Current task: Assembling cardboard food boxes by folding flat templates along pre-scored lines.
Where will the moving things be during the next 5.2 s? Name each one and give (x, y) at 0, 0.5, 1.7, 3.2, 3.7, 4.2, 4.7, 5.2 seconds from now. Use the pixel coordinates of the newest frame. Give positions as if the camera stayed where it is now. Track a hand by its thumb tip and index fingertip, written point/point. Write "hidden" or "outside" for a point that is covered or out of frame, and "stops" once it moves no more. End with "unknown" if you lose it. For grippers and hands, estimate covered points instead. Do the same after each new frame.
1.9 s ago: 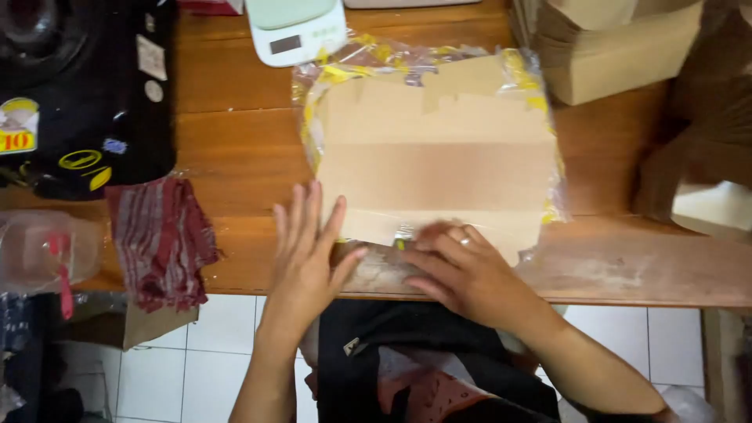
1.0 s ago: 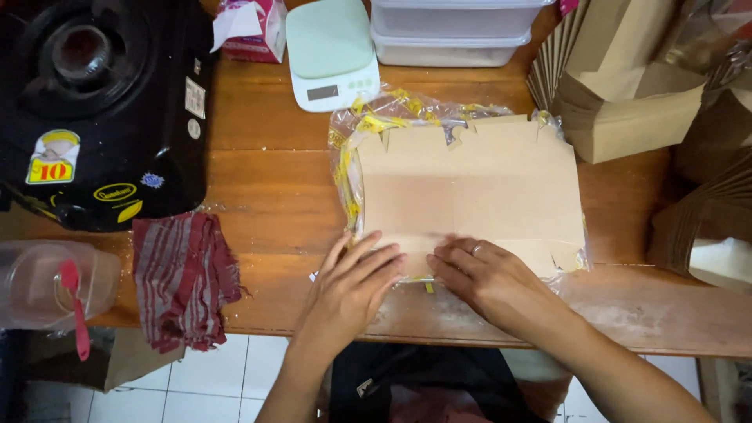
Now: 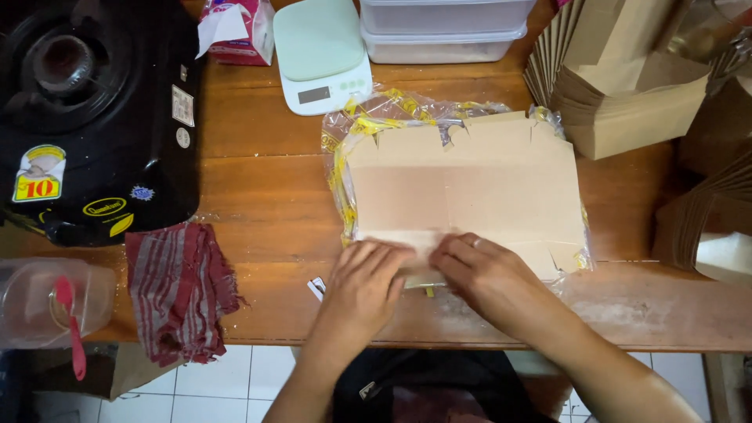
brown die-cut cardboard food box template: (463, 197) (461, 198) (458, 206) (465, 216) (473, 211) (473, 208) (478, 205) (471, 209)
left hand: (402, 278)/(412, 259) (429, 281)/(413, 246) (415, 257)/(364, 217) (386, 213)/(377, 177) (387, 193)/(360, 144) (393, 198)/(366, 151) (396, 203)/(380, 174) (381, 232)/(376, 196)
right hand: (443, 274)/(432, 263) (428, 253)/(446, 194) (414, 185)/(425, 147) (421, 221)/(432, 183) (442, 273)/(434, 184) (444, 271)/(431, 192) (442, 270)/(432, 193) (405, 258)/(406, 197)

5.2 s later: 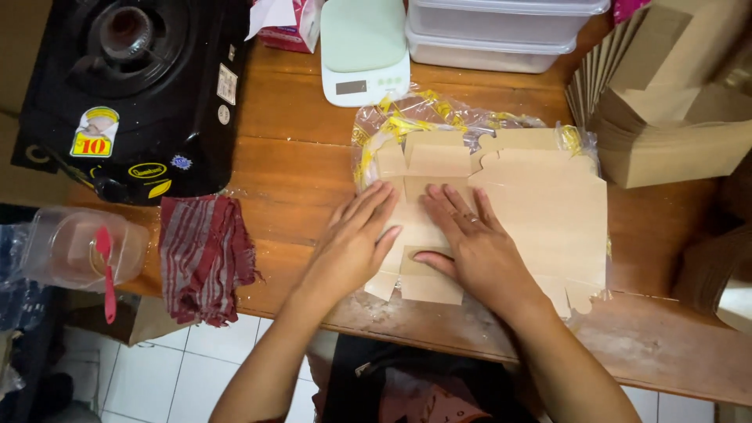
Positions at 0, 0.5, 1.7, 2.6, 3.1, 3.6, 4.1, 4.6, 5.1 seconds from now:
left hand: (397, 231)/(398, 195) (376, 296)/(386, 277) (442, 229)/(437, 191) (455, 232)/(436, 198) stops
right hand: (417, 259)/(426, 199) (417, 258)/(423, 201) (448, 244)/(444, 202) (486, 180)/(491, 175) (460, 210)/(475, 196) (474, 283)/(477, 234) (476, 307)/(479, 296) (477, 289)/(474, 274) (458, 284)/(472, 249)

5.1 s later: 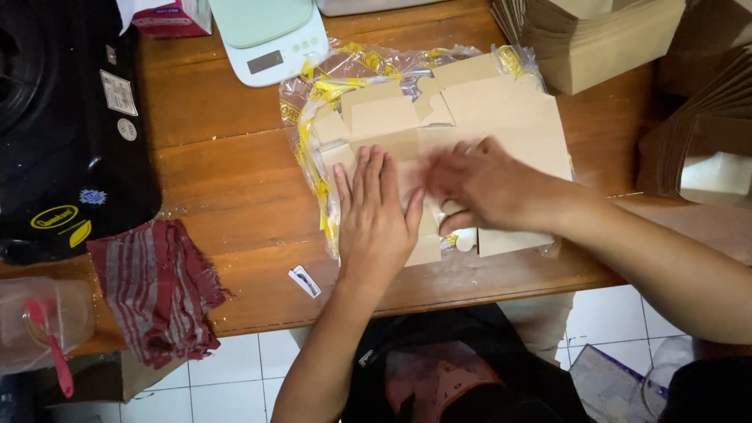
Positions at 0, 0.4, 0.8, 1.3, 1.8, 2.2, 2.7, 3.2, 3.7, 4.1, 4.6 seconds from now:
left hand: (424, 189)/(390, 158) (423, 190)/(389, 157) (418, 190)/(391, 155) (420, 195)/(392, 162) (426, 197)/(398, 160) (517, 252)/(504, 209) (525, 260)/(499, 209) (512, 265)/(488, 222) (515, 268)/(487, 220) (513, 265)/(488, 219) (508, 264)/(488, 220)
right hand: (437, 240)/(441, 201) (462, 225)/(476, 169) (518, 253)/(500, 202) (537, 238)/(503, 213) (493, 215)/(505, 183) (491, 211)/(532, 159) (531, 208)/(562, 156) (487, 131)/(491, 103) (477, 138)/(483, 94) (482, 135)/(487, 92) (477, 138)/(493, 94)

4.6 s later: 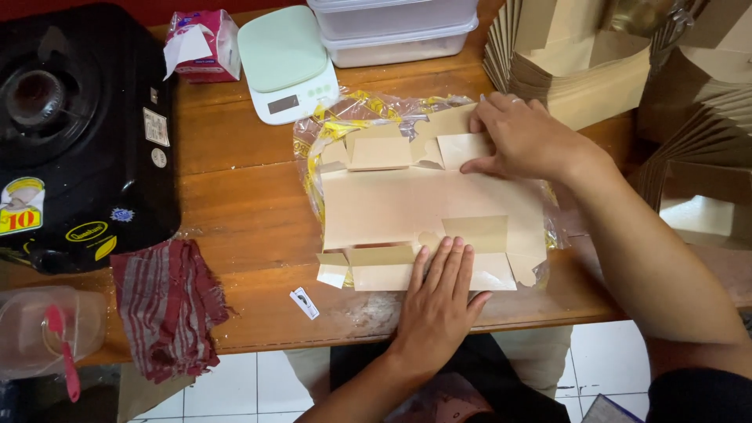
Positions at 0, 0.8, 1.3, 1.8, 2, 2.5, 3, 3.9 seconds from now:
left hand: (491, 291)/(471, 248) (479, 265)/(469, 243) (461, 228)/(457, 185) (454, 235)/(452, 178) (451, 235)/(451, 179) (450, 236)/(449, 179) (450, 234)/(450, 178) (489, 252)/(488, 217)
right hand: (464, 173)/(478, 135) (462, 210)/(466, 179) (461, 205)/(450, 164) (500, 163)/(480, 132) (493, 166)/(487, 147) (488, 166)/(490, 140) (484, 180)/(490, 170) (542, 217)/(558, 184)

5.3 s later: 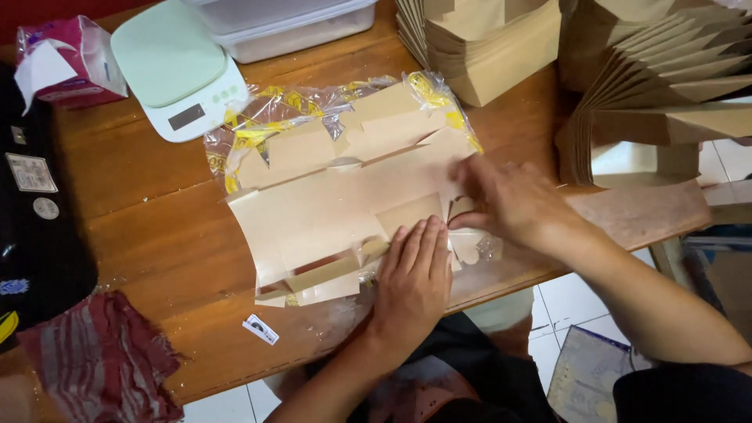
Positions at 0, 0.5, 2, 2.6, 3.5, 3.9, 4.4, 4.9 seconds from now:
brown die-cut cardboard food box template: (362, 202) (361, 201) (406, 188) (399, 187) (397, 177) (401, 212) (417, 209) (411, 195)
left hand: (446, 252)/(444, 226) (452, 250)/(445, 228) (376, 289)/(394, 278) (391, 275)/(385, 270) (374, 281)/(368, 241) (294, 292)/(349, 235) (356, 285)/(390, 251) (323, 273)/(378, 231)
right hand: (447, 224)/(466, 186) (497, 215)/(519, 191) (498, 253)/(475, 228) (477, 252)/(458, 236) (462, 237)/(463, 184) (488, 276)/(492, 278) (530, 273)/(464, 229) (495, 251)/(473, 224)

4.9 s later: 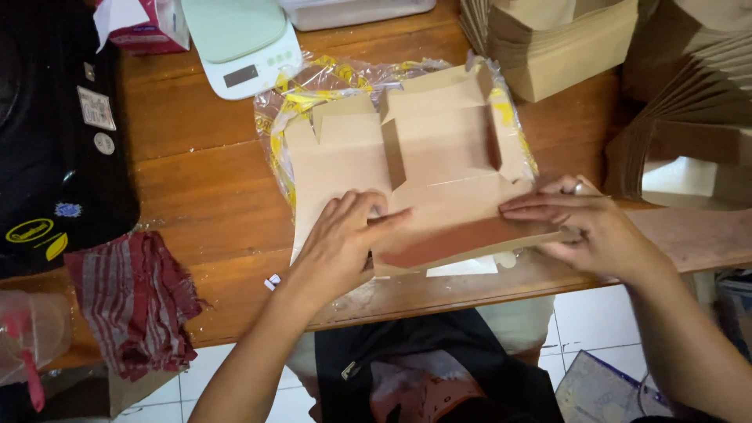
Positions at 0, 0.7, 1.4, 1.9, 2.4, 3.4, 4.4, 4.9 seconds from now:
brown die-cut cardboard food box template: (450, 182) (443, 154) (442, 157) (443, 218) (421, 168) (420, 139) (412, 153) (442, 184)
left hand: (351, 246)/(412, 213) (415, 190)/(368, 153) (407, 238)/(382, 196) (368, 242)/(399, 219) (388, 222)/(387, 208) (433, 227)/(417, 184) (298, 209)/(319, 164) (359, 169)/(365, 168)
right hand: (526, 251)/(508, 221) (483, 177)/(542, 116) (505, 207)/(530, 167) (527, 247)/(536, 259) (493, 213)/(479, 194) (438, 221)/(455, 165) (517, 168)/(515, 167) (516, 165)/(507, 169)

